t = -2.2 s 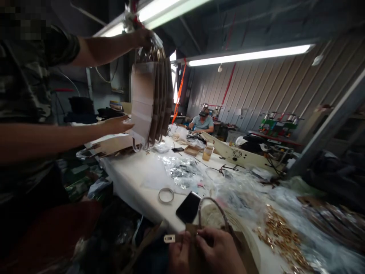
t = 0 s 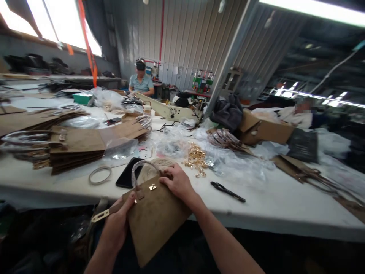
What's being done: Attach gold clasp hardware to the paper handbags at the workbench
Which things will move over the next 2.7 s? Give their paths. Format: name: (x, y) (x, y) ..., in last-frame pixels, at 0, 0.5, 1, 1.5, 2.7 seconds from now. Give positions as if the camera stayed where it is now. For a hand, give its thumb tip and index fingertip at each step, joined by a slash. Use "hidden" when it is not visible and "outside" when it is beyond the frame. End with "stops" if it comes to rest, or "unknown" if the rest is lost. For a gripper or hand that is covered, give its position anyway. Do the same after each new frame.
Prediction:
brown handbag panel with handle: (155, 215) (158, 210) (160, 206) (160, 204) (156, 222)
small gold clasp fitting: hidden hidden (197, 173) (188, 183) (157, 179)
left hand: (139, 194)/(138, 191) (140, 195)/(139, 192) (140, 195)/(137, 192) (131, 198)/(135, 194) (133, 203)/(134, 201)
right hand: (162, 180)/(164, 176) (170, 174)/(174, 164) (198, 174)/(200, 175) (187, 189)/(187, 183) (157, 180)/(161, 182)

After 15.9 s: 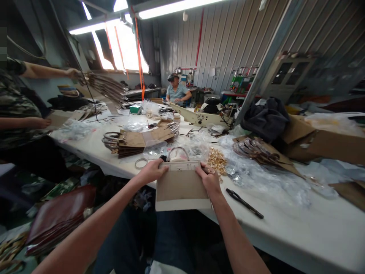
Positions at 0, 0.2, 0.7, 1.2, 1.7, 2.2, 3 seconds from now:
left hand: (168, 167)/(163, 170) (168, 164)/(166, 166) (171, 167)/(170, 165) stops

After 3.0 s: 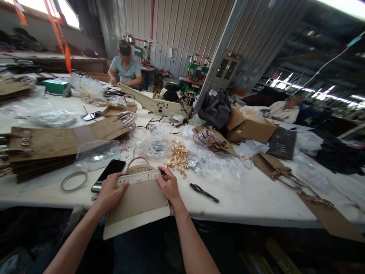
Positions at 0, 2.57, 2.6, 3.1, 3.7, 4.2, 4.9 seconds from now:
brown handbag panel with handle: (138, 202) (141, 201) (141, 201) (141, 200) (131, 210) stops
small silver backing plate: hidden (206, 168) (205, 167) (197, 166) (139, 195) stops
left hand: (126, 182)/(124, 176) (125, 184)/(125, 178) (125, 184)/(125, 178) (125, 184)/(124, 178) (128, 179)/(121, 183) (130, 187)/(133, 185) (131, 190)/(136, 185)
right hand: (158, 176)/(158, 168) (202, 165)/(205, 164) (202, 166)/(205, 165) (194, 168)/(194, 167) (143, 196)/(141, 198) stops

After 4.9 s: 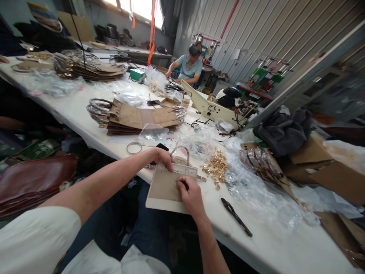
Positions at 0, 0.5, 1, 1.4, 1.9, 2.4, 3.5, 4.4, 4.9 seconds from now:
small silver backing plate: (177, 180) (178, 171) (178, 171) stops
right hand: (180, 181)/(178, 182) (183, 170)/(177, 172) (183, 170)/(178, 170) (183, 170)/(178, 170) (183, 169)/(178, 169) (183, 170)/(178, 170) (182, 170)/(177, 171) (184, 170)/(176, 168) (177, 169)/(176, 172)

